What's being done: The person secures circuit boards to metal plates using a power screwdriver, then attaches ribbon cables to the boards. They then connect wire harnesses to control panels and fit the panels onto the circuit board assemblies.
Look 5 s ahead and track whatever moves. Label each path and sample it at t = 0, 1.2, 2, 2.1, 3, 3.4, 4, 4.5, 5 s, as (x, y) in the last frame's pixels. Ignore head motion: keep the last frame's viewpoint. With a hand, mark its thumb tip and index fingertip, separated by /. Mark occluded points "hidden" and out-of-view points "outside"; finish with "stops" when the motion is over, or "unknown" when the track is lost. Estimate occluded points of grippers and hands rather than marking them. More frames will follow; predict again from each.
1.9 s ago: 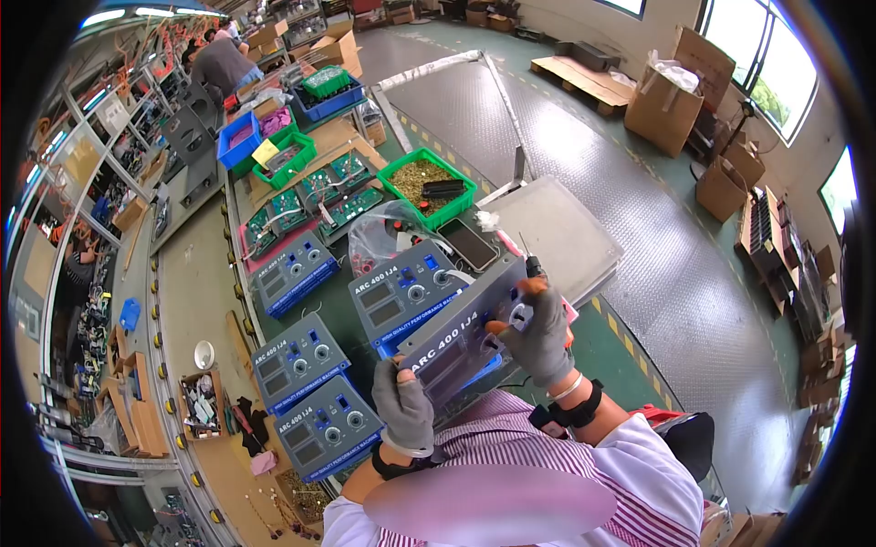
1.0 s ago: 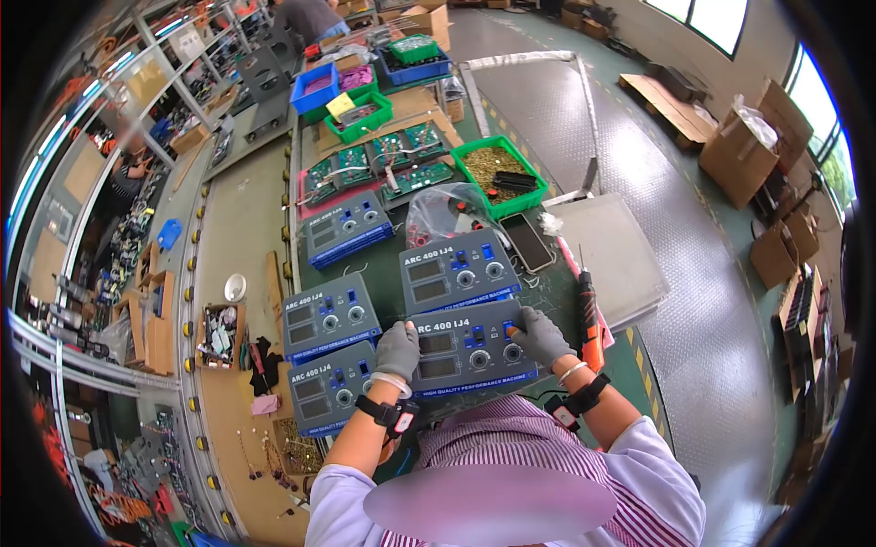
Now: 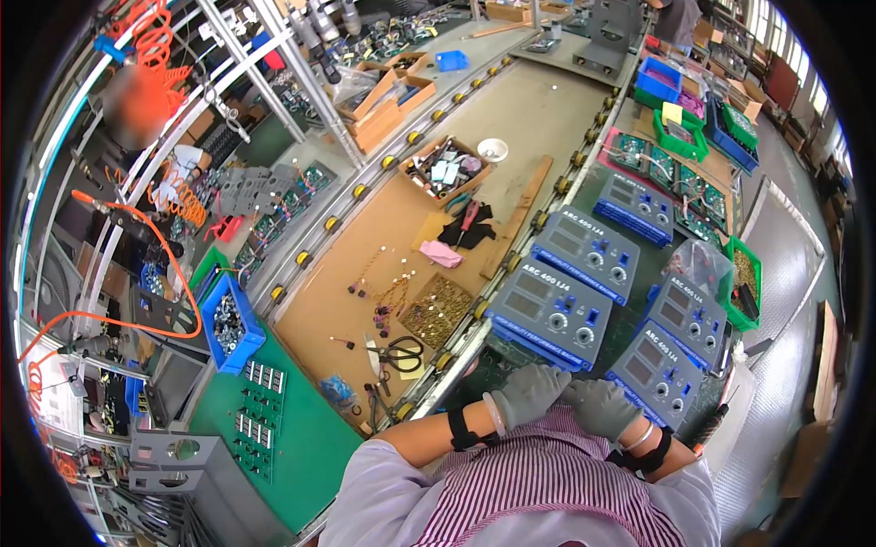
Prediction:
bunch of orange twisted wire harnesses: (389, 304) (352, 304) (340, 327) (345, 331) (523, 290) (574, 270) (546, 241) (536, 210) (539, 220)
orange twisted wire harness with white plug: hidden hidden hidden hidden hidden hidden (653, 240) (641, 264) (648, 257)
left hand: (550, 395)/(555, 382) (345, 306)/(351, 305) (342, 318)/(348, 321) (344, 317)/(350, 320) (528, 287)/(539, 295) (567, 263)/(577, 278) (551, 233)/(554, 244) (540, 217)/(531, 221) (543, 233)/(531, 236)
right hand: (573, 403)/(565, 396) (436, 384)/(432, 360) (410, 371)/(403, 351) (408, 365)/(401, 345) (557, 315)/(561, 289) (606, 292)/(608, 266) (654, 275)/(664, 265) (645, 300)/(650, 288) (652, 273)/(659, 266)

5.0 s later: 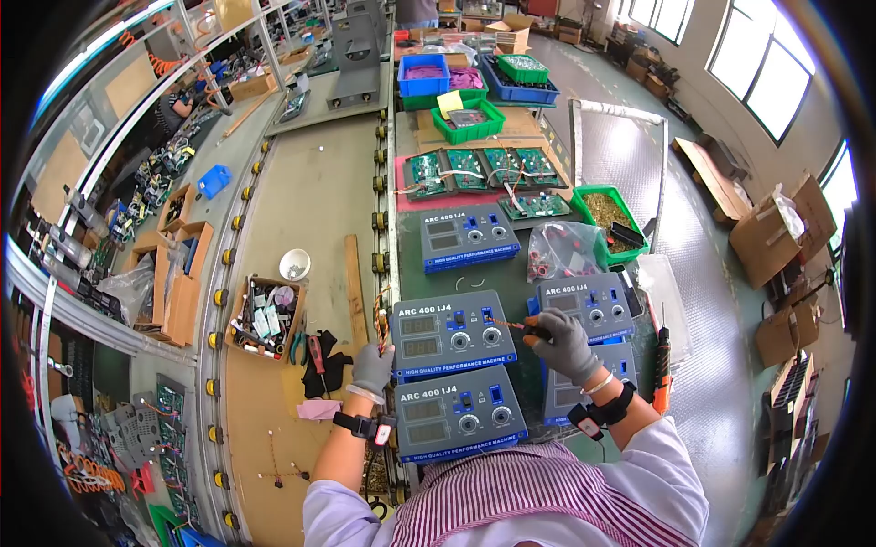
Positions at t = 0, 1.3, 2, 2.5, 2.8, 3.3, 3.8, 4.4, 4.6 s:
bunch of orange twisted wire harnesses: (381, 335) (390, 344) (389, 343) (389, 345) (390, 346) (393, 362) (382, 356) stops
orange twisted wire harness with white plug: (517, 325) (508, 313) (483, 321) (487, 315) (486, 316) hidden hidden hidden hidden
left hand: (393, 346)/(384, 353) (400, 362)/(391, 364) (399, 363)/(387, 366) (399, 362)/(389, 366) (399, 363)/(388, 368) (391, 360)/(400, 359) (401, 363)/(395, 368) (399, 362)/(390, 366) (390, 361)/(383, 370)
right hand: (531, 340)/(534, 327) (511, 313)/(511, 305) (482, 321)/(484, 311) (484, 316)/(492, 312) (484, 315)/(495, 312) (502, 311)/(516, 296) (482, 311)/(494, 303) (486, 306)/(502, 294) (497, 300)/(509, 289)

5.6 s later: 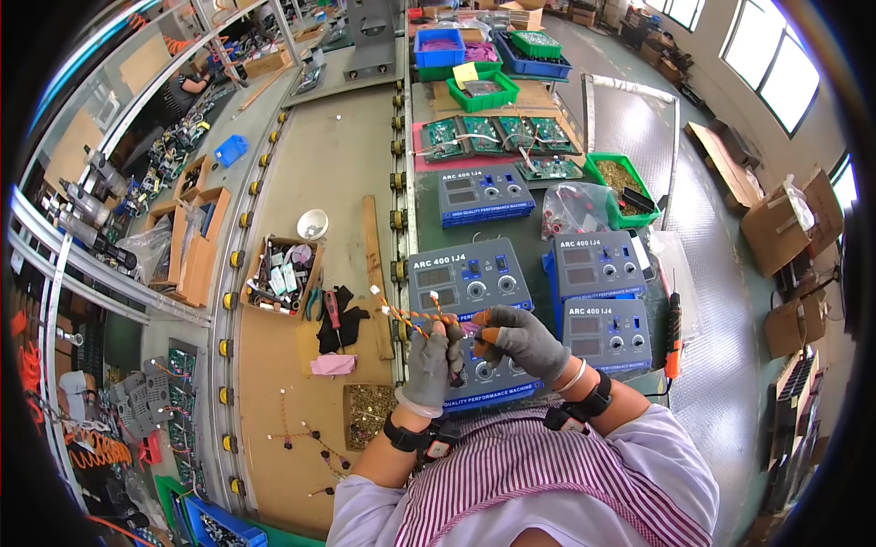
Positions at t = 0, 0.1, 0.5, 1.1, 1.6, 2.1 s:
bunch of orange twisted wire harnesses: (433, 325) (441, 332) (492, 339) (406, 341) (410, 338) (414, 340)
orange twisted wire harness with white plug: hidden hidden hidden (555, 355) (527, 344) (515, 338)
left hand: (441, 323)/(454, 322) (454, 327)/(462, 332) (491, 330)/(503, 342) (421, 349)/(412, 348) (427, 350)/(417, 351) (429, 347)/(415, 352)
right hand: (485, 332)/(473, 325) (499, 335)/(484, 328) (543, 363)/(539, 338) (578, 362)/(581, 349) (522, 351)/(530, 342) (514, 346)/(518, 329)

